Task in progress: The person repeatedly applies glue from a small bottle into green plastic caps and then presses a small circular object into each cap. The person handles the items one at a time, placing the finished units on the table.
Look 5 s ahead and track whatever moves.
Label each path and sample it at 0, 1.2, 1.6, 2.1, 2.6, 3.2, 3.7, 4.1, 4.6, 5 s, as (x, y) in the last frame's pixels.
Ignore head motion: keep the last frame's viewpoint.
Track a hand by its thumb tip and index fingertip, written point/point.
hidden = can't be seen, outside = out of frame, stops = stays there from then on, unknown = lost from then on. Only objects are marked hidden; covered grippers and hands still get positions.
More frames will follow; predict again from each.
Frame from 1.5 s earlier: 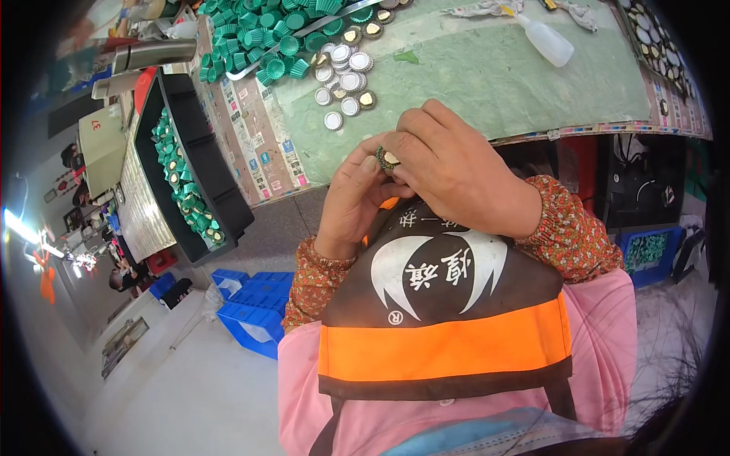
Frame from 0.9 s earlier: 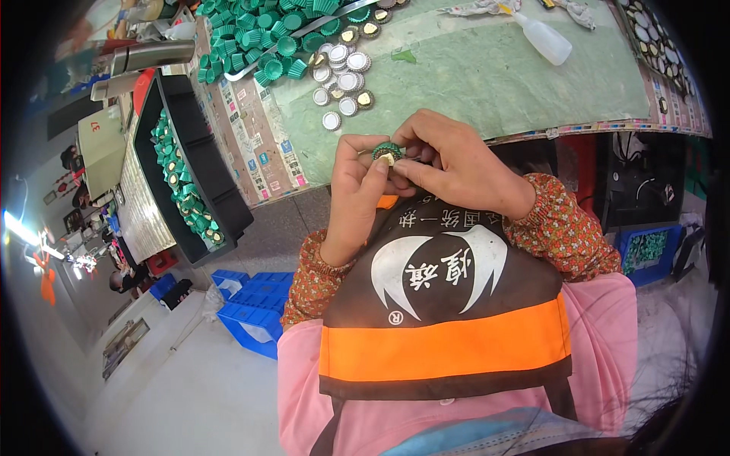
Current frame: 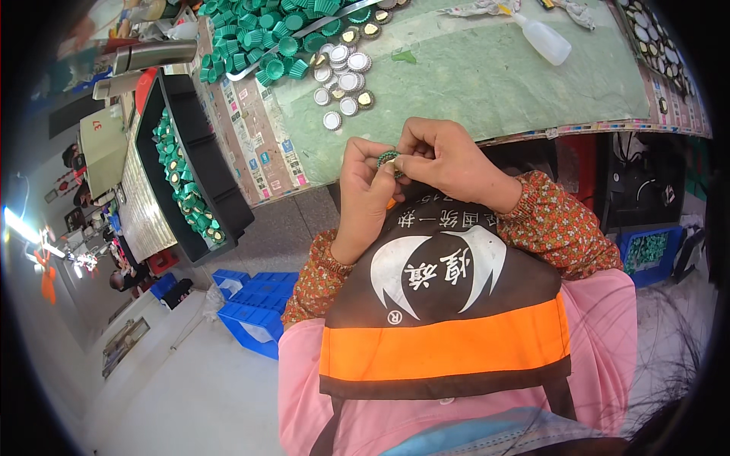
small white glue bottle: (545, 41) (519, 41) (404, 87) (415, 100) (445, 166) (433, 176) (455, 140) (523, 57) (539, 44) (541, 44)
green fluted plastic cap: hidden (305, 73) (389, 127) (373, 125) (365, 136) (377, 145) (375, 150) (356, 147) (333, 134) (310, 131)
left hand: (391, 160)/(388, 152) (309, 90)/(303, 81) (373, 144)/(368, 115) (372, 137)/(373, 107) (355, 149)/(362, 110) (372, 159)/(376, 123) (362, 157)/(381, 141) (363, 161)/(349, 133) (341, 150)/(319, 117) (309, 149)/(303, 115)
right hand: (402, 160)/(407, 160) (505, 50)/(507, 26) (386, 112)/(391, 87) (406, 112)/(404, 98) (425, 180)/(428, 144) (424, 180)/(423, 161) (441, 151)/(445, 124) (515, 58)/(517, 41) (533, 42)/(538, 27) (448, 49)/(444, 28)

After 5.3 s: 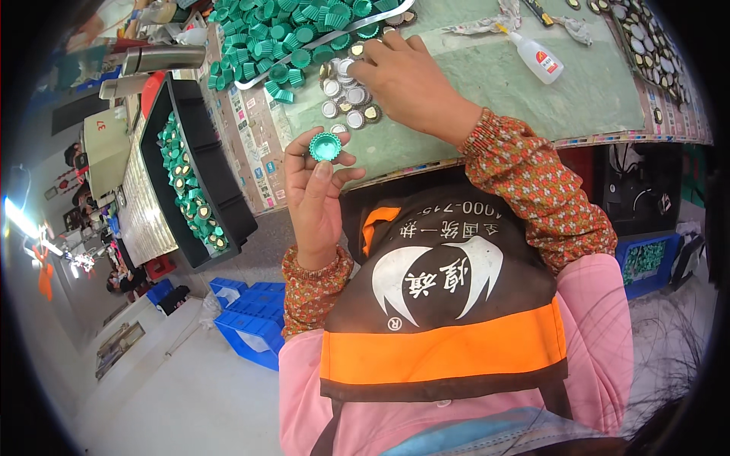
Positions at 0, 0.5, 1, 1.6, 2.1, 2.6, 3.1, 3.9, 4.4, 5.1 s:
green fluted plastic cap: (325, 147) (333, 150) (342, 151) (355, 153) (364, 157) (378, 159) (385, 165) (388, 169) (399, 170) (264, 162)
brown disc with gold heart: hidden (415, 112) (418, 116) (429, 112) (437, 116) (414, 140) (393, 166) (395, 173) (399, 179) (263, 167)
left hand: (324, 163)/(318, 129) (330, 163)/(328, 133) (337, 164)/(337, 132) (345, 166)/(353, 134) (355, 169)/(363, 139) (364, 169)/(379, 138) (384, 177)/(388, 147) (391, 177)/(396, 152) (398, 178)/(396, 162) (258, 174)/(264, 154)
right hand: (379, 83)/(364, 73) (414, 82)/(397, 75) (431, 116)/(424, 109) (456, 110)/(441, 103) (449, 123)/(444, 103) (432, 153)/(425, 131) (409, 181)/(402, 155) (409, 186)/(402, 166) (410, 178)/(416, 169) (517, 67)/(518, 47)

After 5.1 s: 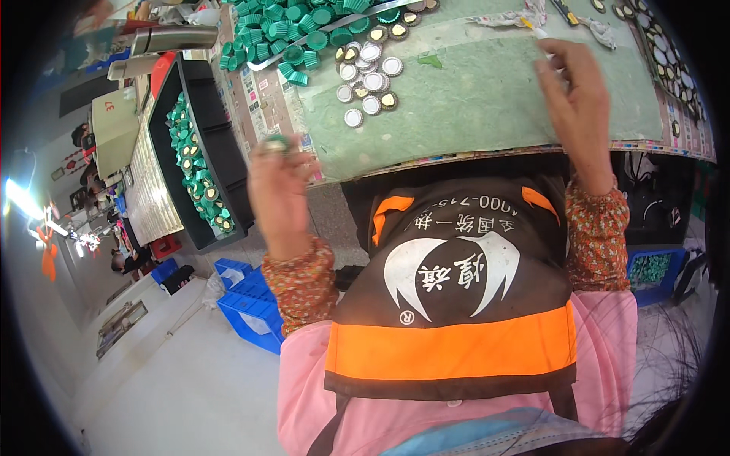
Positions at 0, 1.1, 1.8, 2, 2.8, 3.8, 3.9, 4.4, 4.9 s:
small white glue bottle: (552, 55) (473, 92) (446, 115) (465, 116) (466, 175) (476, 165) (469, 168) (460, 173) (467, 168)
green fluted plastic cap: hidden (367, 108) (416, 141) (396, 137) (401, 146) (401, 152) (401, 152) (404, 156) (394, 150)
left hand: (269, 156)/(275, 136) (365, 110)/(365, 97) (408, 150)/(416, 126) (382, 143)/(402, 118) (385, 148)/(404, 121) (379, 148)/(413, 146) (380, 148)/(410, 147) (384, 157)/(405, 145) (398, 165)/(384, 138)
right hand: (541, 64)/(544, 44) (452, 118)/(454, 86) (430, 130)/(437, 113) (455, 133)/(454, 102) (451, 183)/(456, 161) (457, 171)/(465, 152) (452, 175)/(460, 154) (440, 179)/(455, 155) (449, 177)/(462, 154)

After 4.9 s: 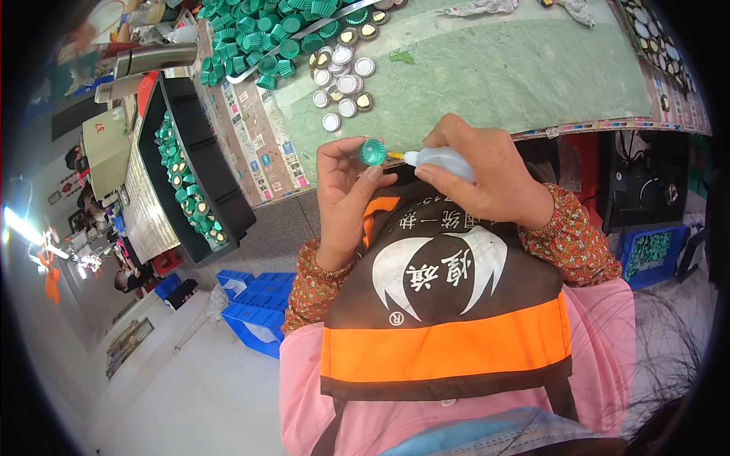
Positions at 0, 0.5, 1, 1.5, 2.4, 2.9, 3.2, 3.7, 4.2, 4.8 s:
small white glue bottle: (443, 163) (545, 43) stops
green fluted plastic cap: (372, 152) (341, 136) (337, 131) (338, 139) (369, 147) (376, 156) (377, 157) (377, 158) (385, 153) (375, 154)
brown disc with gold heart: (368, 31) (368, 31) (368, 31) (406, 58) (374, 145) (380, 154) (382, 156) (383, 159) (385, 161) (376, 157)
left hand: (377, 166)/(362, 140) (349, 154)/(324, 126) (340, 147)/(325, 120) (331, 153)/(331, 125) (353, 152)/(374, 123) (359, 154)/(387, 134) (361, 153)/(391, 136) (370, 157)/(389, 137) (380, 161)/(382, 143) (371, 156)/(377, 142)
right hand: (427, 174)/(439, 149) (538, 34)/(540, 27) (418, 43)/(403, 27) (417, 62)/(408, 45) (394, 159)/(382, 132) (400, 164)/(379, 139) (400, 168)/(396, 146) (400, 171)/(391, 153) (399, 160)/(403, 142) (404, 134)/(403, 140)

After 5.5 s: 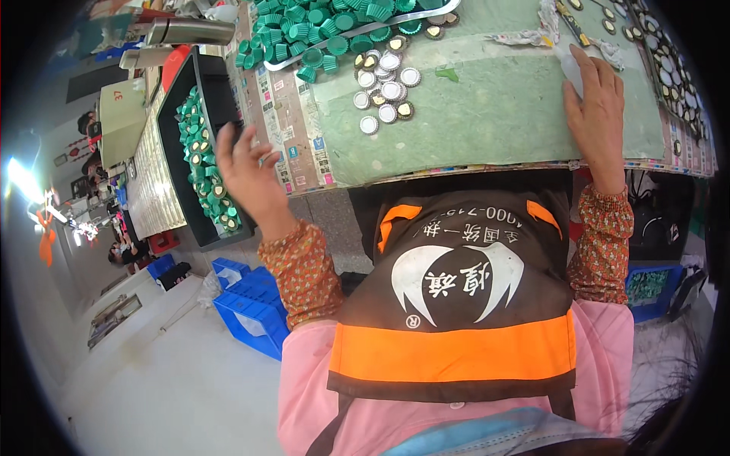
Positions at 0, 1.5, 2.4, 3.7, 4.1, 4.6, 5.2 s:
small white glue bottle: (571, 68) (467, 124) (481, 192) (555, 102) (579, 81) stops
green fluted plastic cap: hidden (428, 157) (422, 155) (393, 147) (377, 134) (356, 127) (363, 143)
left hand: (239, 144)/(232, 129) (408, 159)/(426, 138) (411, 162)/(425, 134) (399, 162)/(384, 132) (384, 151)/(366, 115) (349, 141)/(353, 107) (353, 153)/(363, 122)
right hand: (571, 81)/(575, 48) (453, 143)/(457, 117) (465, 198)/(463, 166) (549, 100)/(550, 85) (573, 77)/(577, 65) (503, 71)/(504, 50) (452, 101)/(452, 93)

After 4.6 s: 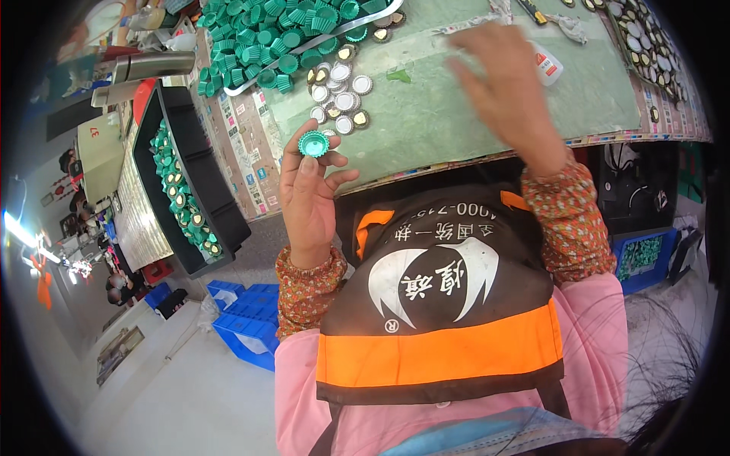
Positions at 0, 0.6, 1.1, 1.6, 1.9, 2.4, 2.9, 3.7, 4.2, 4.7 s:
green fluted plastic cap: (314, 144) (323, 157) (353, 159) (367, 162) (372, 165) (376, 173) (380, 174) (387, 178) (377, 176) (222, 183)
brown disc with gold heart: hidden (398, 108) (428, 115) (418, 133) (386, 169) (384, 174) (387, 178) (389, 186) (379, 180) (223, 188)
left hand: (307, 158)/(310, 123) (314, 170)/(322, 137) (340, 168)/(356, 136) (351, 173)/(368, 143) (364, 174)/(377, 144) (374, 181)/(383, 152) (383, 184)/(389, 156) (385, 184)/(384, 168) (374, 180)/(377, 166) (215, 196)/(222, 179)
right hand: (455, 64)/(454, 43) (407, 103)/(406, 95) (453, 115)/(442, 105) (434, 146)/(426, 122) (403, 181)/(391, 156) (400, 187)/(391, 164) (401, 187)/(393, 171) (395, 186)/(406, 178) (394, 177)/(394, 173) (463, 97)/(461, 85)

